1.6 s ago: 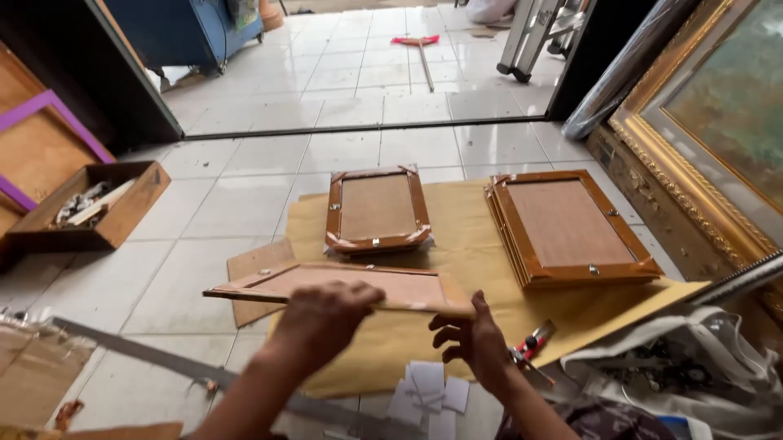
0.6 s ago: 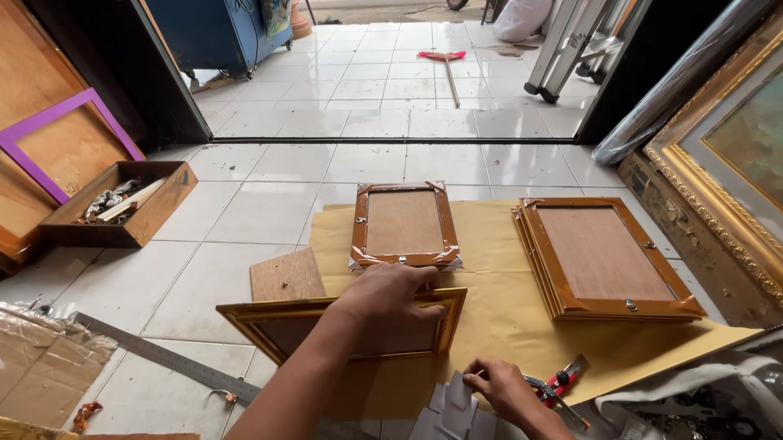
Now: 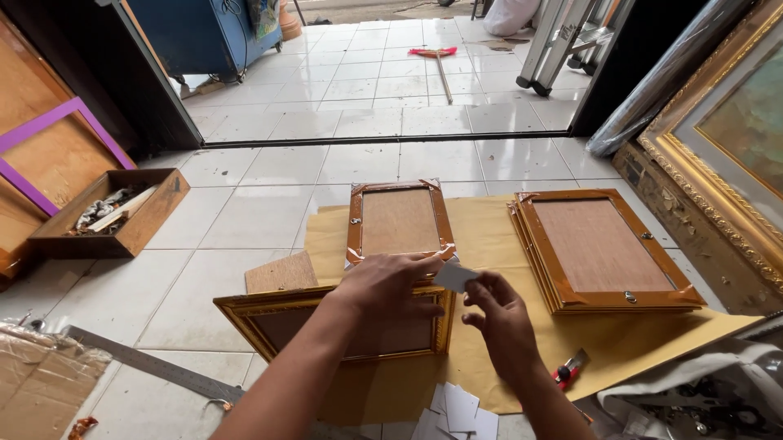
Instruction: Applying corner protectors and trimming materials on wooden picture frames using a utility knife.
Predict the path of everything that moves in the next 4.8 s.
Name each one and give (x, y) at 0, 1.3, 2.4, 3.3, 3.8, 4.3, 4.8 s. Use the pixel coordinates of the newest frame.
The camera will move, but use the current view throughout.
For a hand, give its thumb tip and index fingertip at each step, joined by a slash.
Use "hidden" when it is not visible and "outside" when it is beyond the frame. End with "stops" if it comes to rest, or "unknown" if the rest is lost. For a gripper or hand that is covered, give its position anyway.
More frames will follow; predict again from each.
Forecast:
gold-edged wooden picture frame: (343, 325) (346, 314) (315, 384) (283, 422) (281, 420) (301, 366) (298, 359)
white card corner protector: (455, 276) (450, 278) (453, 387) outside outside (422, 372) (418, 367)
metal stapler with orange tip: (580, 414) (580, 414) (511, 348) outside outside (447, 393) (451, 365)
left hand: (438, 312)/(437, 276) (452, 285)/(443, 262) (446, 393)/(447, 377) outside outside (414, 380)/(410, 366) (410, 374)/(407, 368)
right hand: (475, 289)/(469, 280) (450, 301)/(459, 272) (496, 340)/(508, 329) outside/(423, 423) outside/(429, 433) (428, 376)/(424, 360) (426, 352)/(430, 349)

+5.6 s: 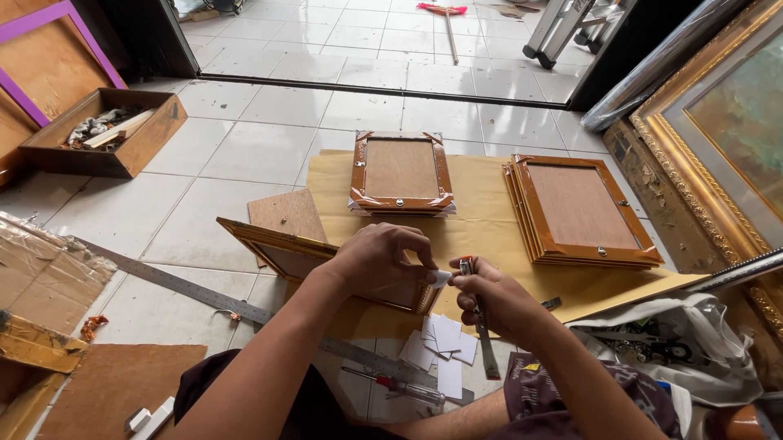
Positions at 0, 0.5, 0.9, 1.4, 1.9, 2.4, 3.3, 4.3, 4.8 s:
gold-edged wooden picture frame: (336, 269) (318, 287) (315, 291) (318, 277) (346, 269) (380, 241) (392, 247) (417, 212) (417, 209)
white card corner protector: (439, 279) (438, 321) (429, 332) (431, 307) (457, 245) hidden hidden hidden hidden
white card corner protector: hidden hidden hidden hidden hidden hidden (501, 240) (492, 185) (489, 186)
metal stapler with orange tip: (477, 312) (448, 300) (433, 321) (441, 299) (465, 286) (484, 291) (526, 285) (531, 215) (506, 224)
left hand: (429, 276)/(425, 276) (416, 319)/(416, 317) (417, 340)/(418, 330) (422, 314)/(404, 301) (272, 252)/(202, 248) (385, 238)/(349, 239) (454, 233)/(461, 191) (489, 190)/(460, 183) (490, 190)/(463, 179)
right hand: (458, 280)/(453, 265) (443, 324)/(447, 295) (434, 341)/(430, 312) (427, 317)/(428, 295) (456, 250)/(455, 243) (470, 300)/(472, 286) (521, 245)/(517, 248) (497, 199)/(515, 193) (486, 205)/(504, 186)

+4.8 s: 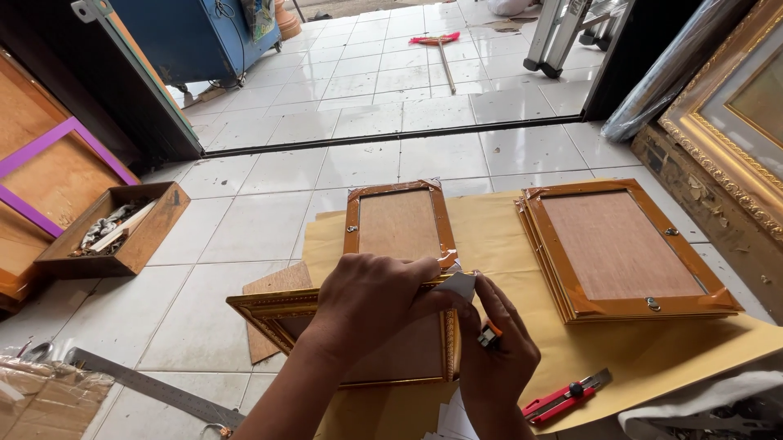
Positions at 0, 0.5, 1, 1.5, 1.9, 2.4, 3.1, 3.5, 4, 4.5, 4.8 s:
gold-edged wooden picture frame: (361, 336) (361, 338) (337, 373) outside outside (344, 438) (334, 357) (358, 356) (365, 340) (329, 369) (323, 391)
white card corner protector: (458, 286) (460, 292) (463, 370) outside outside outside (453, 381) (464, 355) (456, 334) (447, 399) (443, 438)
metal stapler with orange tip: (489, 336) (499, 323) outside outside outside outside outside outside (474, 433) outside outside
left hand: (454, 298)/(423, 280) (463, 311)/(470, 278) outside/(446, 413) outside outside outside outside outside/(381, 436) (378, 405)/(372, 400) outside outside
right hand: (460, 309)/(478, 282) (468, 312)/(462, 289) (509, 395)/(476, 362) outside outside outside outside outside/(419, 409) (406, 395)/(418, 373) (477, 397)/(455, 422) outside

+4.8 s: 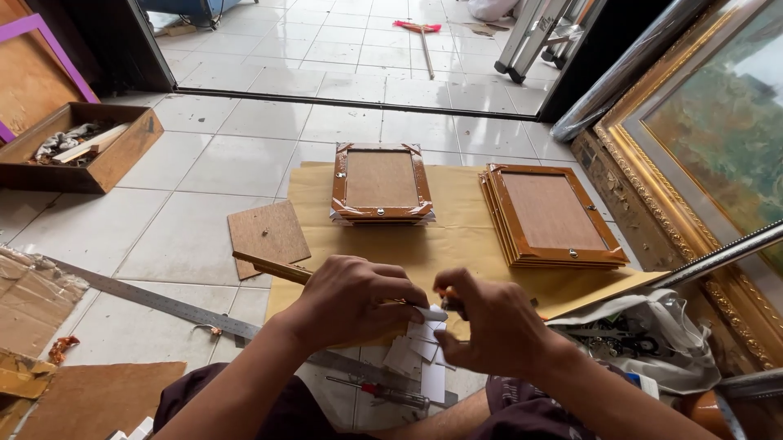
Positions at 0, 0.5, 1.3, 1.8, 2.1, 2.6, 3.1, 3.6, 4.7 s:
gold-edged wooden picture frame: (333, 286) (333, 292) (352, 301) (379, 322) stops
white card corner protector: hidden hidden (416, 266) (418, 250) stops
white card corner protector: (432, 314) (433, 324) (448, 333) (463, 390) stops
metal stapler with orange tip: (451, 302) (436, 315) (463, 296) (441, 303) (416, 304) (424, 301) (407, 293) (416, 304) (400, 284)
left hand: (420, 314)/(419, 312) (418, 323)/(421, 314) (436, 335)/(434, 329) (445, 333)/(433, 334) (428, 320)/(423, 311) (426, 313)/(431, 311) (417, 294)/(411, 283) (416, 306)/(417, 291) (403, 293)/(398, 284)
right hand: (444, 329)/(443, 285) (430, 327)/(429, 302) (452, 300)/(440, 305) (442, 282)/(425, 281) (418, 300)/(412, 287) (426, 288)/(419, 281) (430, 273)/(432, 274) (420, 278)/(420, 282) (416, 290)/(408, 278)

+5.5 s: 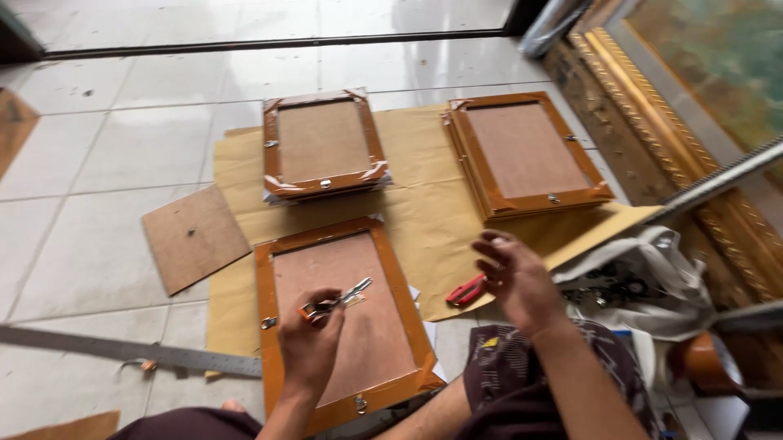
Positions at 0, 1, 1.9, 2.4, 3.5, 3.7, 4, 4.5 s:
metal stapler with orange tip: (335, 302) (355, 306) (348, 305) (349, 305) (342, 303) (340, 302) (351, 301) (333, 296)
small strip of staples: hidden hidden hidden hidden hidden hidden (532, 253) (369, 268)
left hand: (341, 309)/(338, 295) (363, 312)/(357, 299) (355, 311)/(349, 300) (355, 312)/(349, 299) (351, 309)/(343, 297) (348, 308)/(342, 296) (359, 309)/(355, 294) (340, 303)/(336, 289)
right hand: (502, 245)/(488, 232) (653, 296)/(648, 291) (620, 270)/(620, 258) (646, 264)/(640, 269) (618, 274)/(618, 270) (603, 272)/(612, 274) (540, 260)/(530, 252) (368, 272)/(369, 256)

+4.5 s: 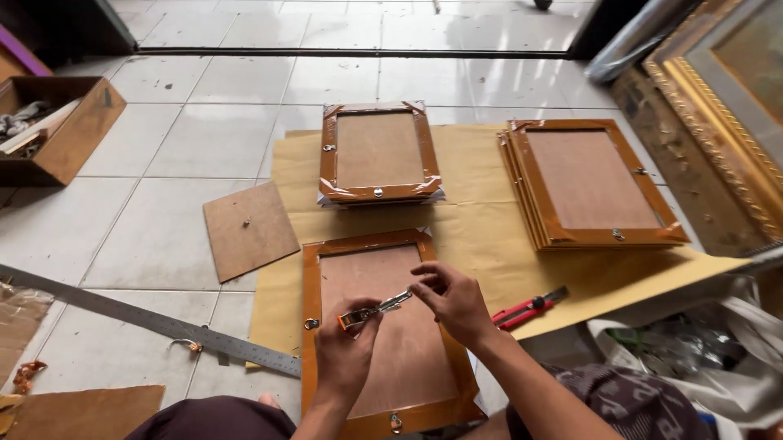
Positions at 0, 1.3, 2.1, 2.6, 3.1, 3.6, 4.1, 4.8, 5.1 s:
metal stapler with orange tip: (374, 310) (374, 294) (372, 291) (373, 291) (370, 295) (373, 298) (372, 290) stops
small strip of staples: (412, 286) (394, 285) (392, 284) (395, 280) hidden hidden hidden hidden hidden
left hand: (380, 319)/(377, 304) (388, 295)/(387, 284) (387, 290)/(387, 281) (387, 291)/(387, 279) (387, 291)/(387, 281) (391, 294)/(393, 284) (388, 292)/(388, 282) stops
right hand: (411, 290)/(413, 273) (400, 289)/(392, 279) (397, 291)/(392, 283) (401, 279)/(408, 278) (390, 289)/(393, 283) (394, 292)/(396, 289) (399, 284)/(393, 273) (391, 286)/(392, 278) (405, 281)/(393, 284)

